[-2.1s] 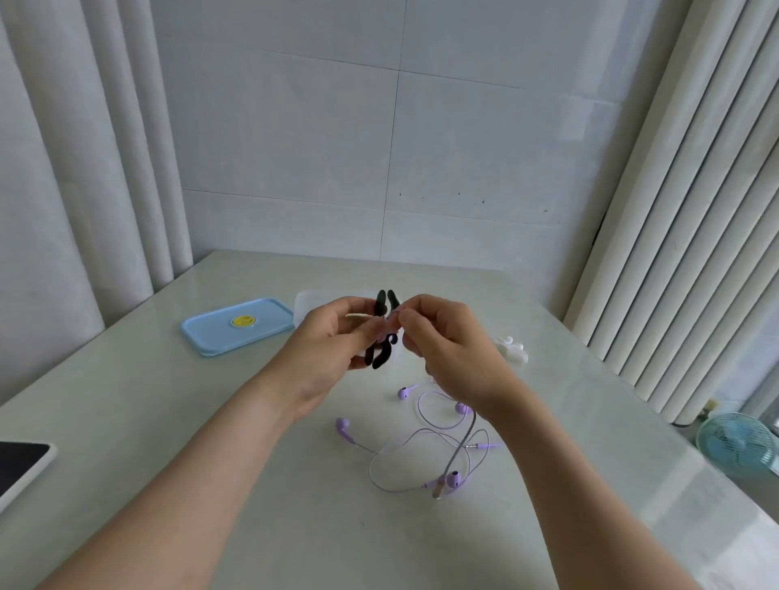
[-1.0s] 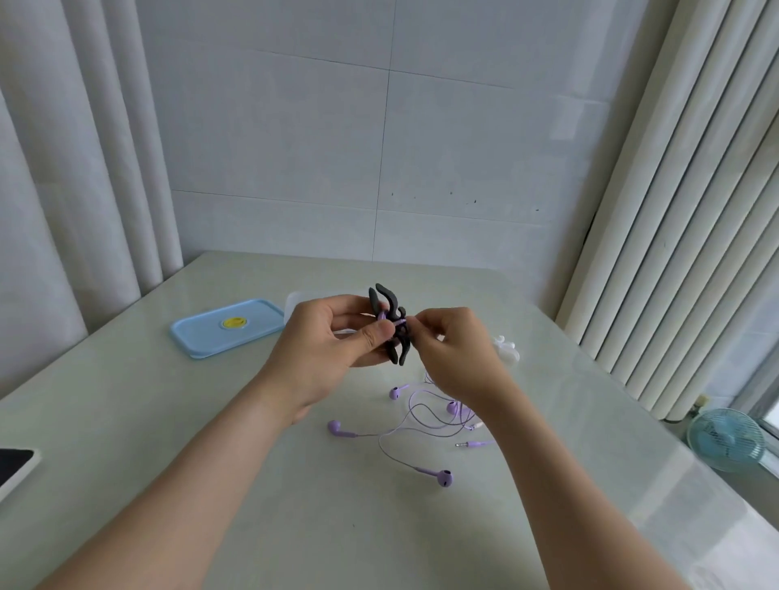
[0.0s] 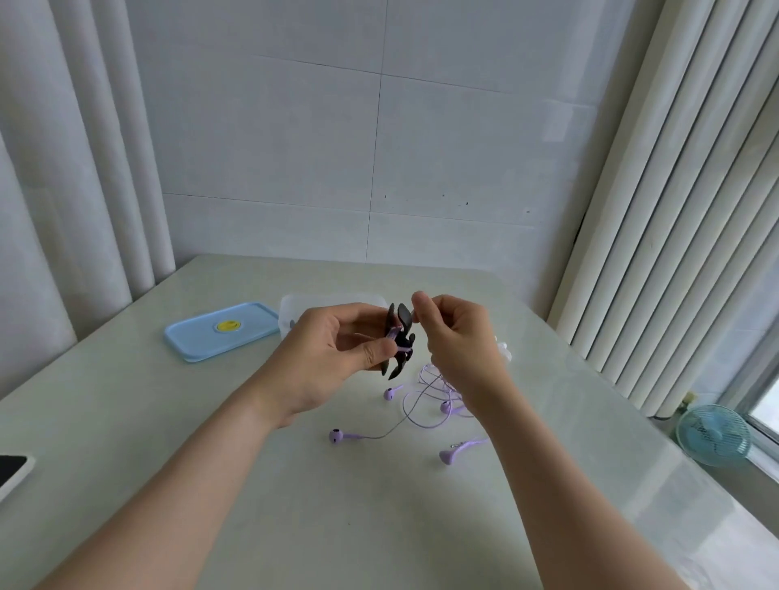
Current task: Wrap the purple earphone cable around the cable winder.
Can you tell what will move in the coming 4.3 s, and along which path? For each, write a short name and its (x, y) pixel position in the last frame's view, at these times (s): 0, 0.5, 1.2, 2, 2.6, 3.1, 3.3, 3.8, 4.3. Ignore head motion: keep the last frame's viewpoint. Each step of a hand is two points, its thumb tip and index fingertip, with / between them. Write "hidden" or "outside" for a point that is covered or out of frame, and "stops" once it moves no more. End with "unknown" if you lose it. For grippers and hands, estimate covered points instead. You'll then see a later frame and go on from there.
black cable winder: (398, 339) (344, 321) (401, 359) (330, 301) (364, 340) (396, 373) (397, 359) (346, 316) (385, 353)
purple earphones: (410, 395) (389, 413) (415, 385) (358, 358) (380, 358) (407, 374) (403, 366) (355, 343) (393, 347)
left hand: (392, 342)/(400, 319) (355, 310)/(347, 304) (394, 355)/(403, 342) (316, 287)/(334, 299) (370, 326)/(376, 324) (397, 363)/(406, 354) (389, 353)/(401, 342) (342, 304)/(343, 302) (384, 342)/(395, 338)
right hand: (418, 293)/(414, 327) (359, 350)/(355, 378) (422, 302)/(429, 330) (373, 379)/(363, 409) (392, 328)/(394, 352) (423, 294)/(421, 323) (419, 313)/(425, 342) (374, 376)/(375, 399) (418, 308)/(407, 332)

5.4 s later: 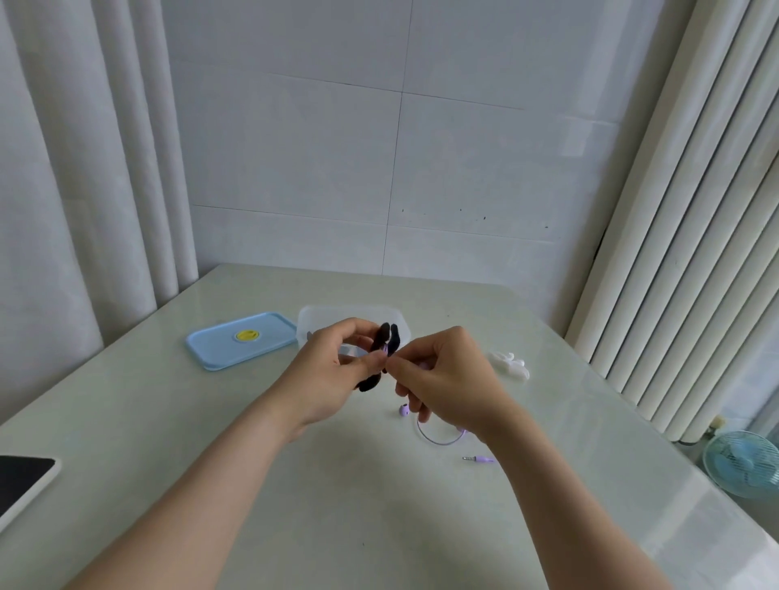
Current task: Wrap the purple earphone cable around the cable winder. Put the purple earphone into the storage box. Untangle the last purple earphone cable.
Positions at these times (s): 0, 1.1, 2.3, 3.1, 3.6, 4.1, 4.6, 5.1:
black cable winder: (381, 354) (395, 348) (296, 324) (321, 332) stops
purple earphones: (385, 354) (393, 348) (301, 326) (325, 328) stops
purple earphones: (438, 427) (438, 427) (438, 427) (460, 416) (447, 384) (472, 385) (424, 361) (417, 358)
left hand: (385, 352)/(390, 336) (385, 340)/(401, 338) (283, 331)/(293, 315) (425, 405)/(414, 382) (337, 377)/(334, 373) (452, 419)/(445, 399) (369, 339)/(380, 343) (331, 330)/(323, 343)
right hand: (399, 362)/(394, 381) (419, 314)/(399, 313) (316, 312)/(326, 330) (465, 401)/(492, 419) (511, 326)/(494, 331) (490, 344)/(472, 304) (493, 339)/(484, 320) (482, 356)/(481, 360)

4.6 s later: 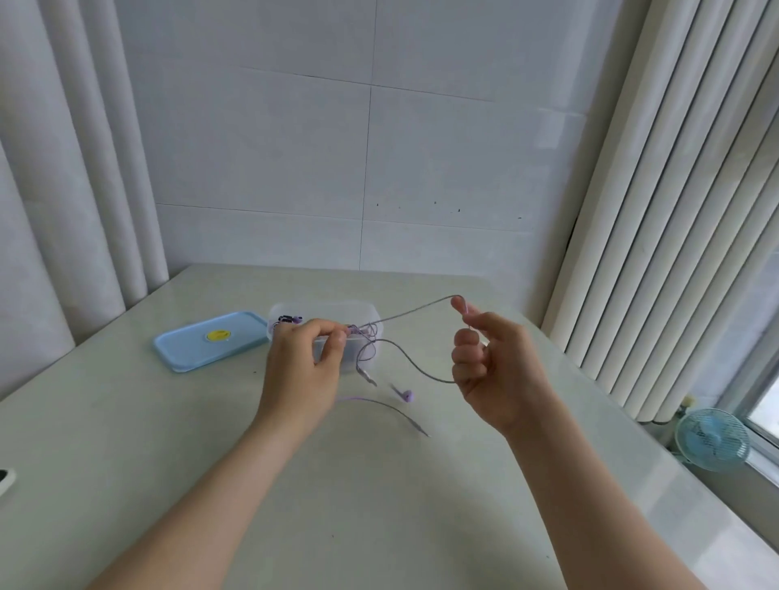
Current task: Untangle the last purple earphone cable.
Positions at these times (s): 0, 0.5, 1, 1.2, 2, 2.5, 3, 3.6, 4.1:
purple earphones: (383, 350) (379, 348) (425, 343) (411, 346) (379, 355) (397, 349) (418, 375) (420, 381) (440, 360)
left hand: (338, 333)/(349, 336) (299, 325)/(291, 338) (297, 347)/(294, 347) (394, 336)/(394, 336) (291, 322)/(303, 324) (299, 312)/(287, 333) (319, 335)/(286, 359) (383, 409)/(344, 399) (282, 300)/(282, 318)
right hand: (460, 327)/(451, 309) (452, 345)/(451, 349) (465, 327)/(469, 327) (435, 326)/(435, 337) (426, 327)/(435, 315) (466, 301)/(450, 339) (455, 307)/(480, 354) (488, 292)/(473, 336) (458, 321)/(452, 362)

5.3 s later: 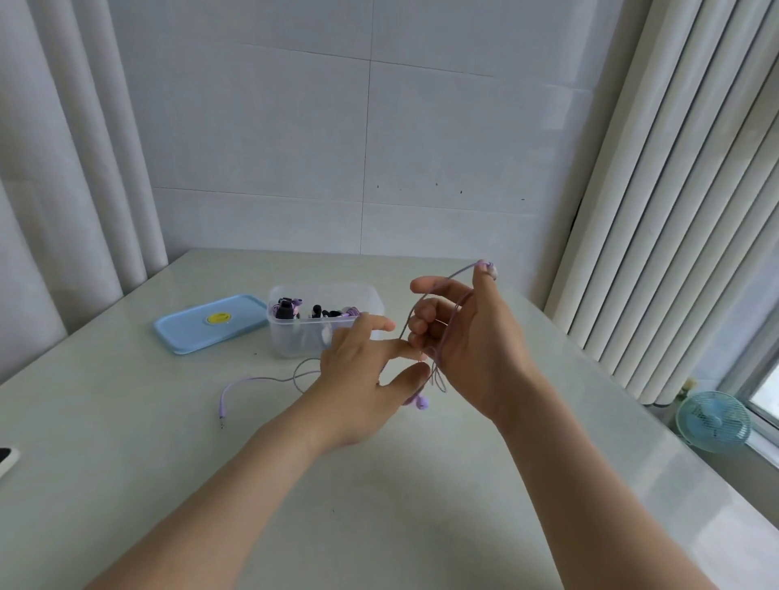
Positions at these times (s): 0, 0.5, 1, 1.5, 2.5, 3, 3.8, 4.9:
purple earphones: (420, 355) (395, 317) (387, 340) (381, 341) (378, 343) (381, 343) (375, 349) (376, 358)
left hand: (425, 365)/(428, 370) (351, 304)/(346, 321) (365, 302)/(368, 318) (366, 314)/(368, 327) (374, 331)/(360, 328) (378, 325)/(383, 324) (376, 311)/(386, 341) (353, 308)/(375, 316)
right hand: (475, 263)/(411, 293) (513, 280)/(465, 307) (431, 317)/(425, 317) (397, 356)/(401, 344) (398, 350)/(400, 329) (399, 339)/(381, 334) (387, 348)/(380, 339) (388, 347)/(392, 356)

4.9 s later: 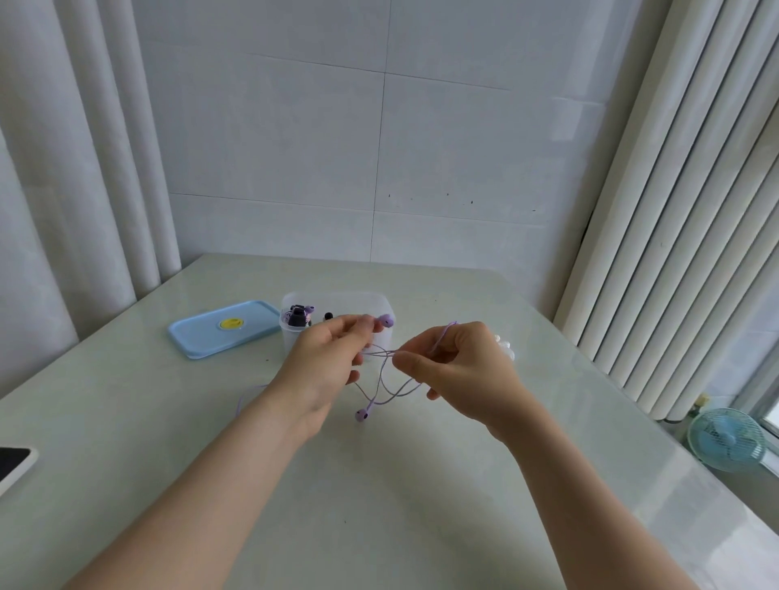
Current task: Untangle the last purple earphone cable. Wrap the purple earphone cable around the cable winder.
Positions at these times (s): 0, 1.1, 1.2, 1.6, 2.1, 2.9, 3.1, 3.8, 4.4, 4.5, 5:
purple earphones: (388, 367) (435, 408) (432, 416) (429, 417) (436, 425) (441, 421) (439, 422) (431, 427) stops
white cable winder: (504, 347) (504, 347) (504, 347) (504, 347) (490, 346) (476, 345) (448, 316) (407, 324) (387, 319) (384, 319) (395, 369)
left hand: (366, 318)/(388, 326) (303, 392)/(306, 371) (291, 399)/(281, 377) (303, 388)/(314, 372) (368, 358)/(400, 354) (390, 336)/(402, 360) (367, 332)/(386, 339) (403, 339)/(415, 347) (391, 318)/(395, 340) (397, 321)/(393, 344) (404, 336)/(410, 329)
right hand: (401, 358)/(405, 366) (447, 316)/(448, 367) (449, 369)/(451, 417) (480, 365)/(505, 363) (496, 349)/(489, 350) (489, 358)/(478, 343) (466, 332)/(452, 309) (423, 337)/(406, 336) (410, 321)/(391, 320) (406, 316)/(392, 322) (405, 332)/(392, 337)

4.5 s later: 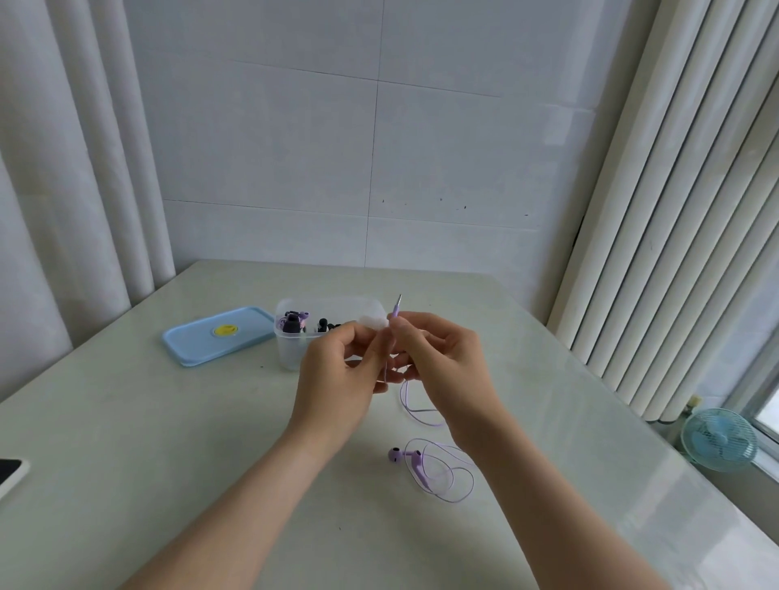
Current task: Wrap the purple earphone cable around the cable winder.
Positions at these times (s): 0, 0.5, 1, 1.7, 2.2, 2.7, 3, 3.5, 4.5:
purple earphones: (422, 432) (423, 433) (422, 431) (422, 432) (422, 432) (425, 447) (425, 451) (427, 442) (434, 440)
white cable winder: (377, 326) (388, 375) (373, 348) (387, 346) (386, 343) (374, 331) (375, 339) (387, 357) (409, 355)
left hand: (391, 327)/(387, 350) (398, 342)/(404, 334) (368, 326)/(383, 338) (380, 331)/(403, 337) (381, 333)/(399, 331) (362, 316)/(370, 325) (365, 318)/(361, 331) (385, 338)/(372, 346) (399, 355)/(398, 342)
right hand: (399, 322)/(385, 328) (399, 338)/(386, 343) (394, 351)/(392, 319) (398, 337)/(400, 322) (402, 333)/(413, 347) (396, 371)/(392, 384) (387, 384)/(385, 398) (406, 340)/(402, 358) (430, 347)/(422, 359)

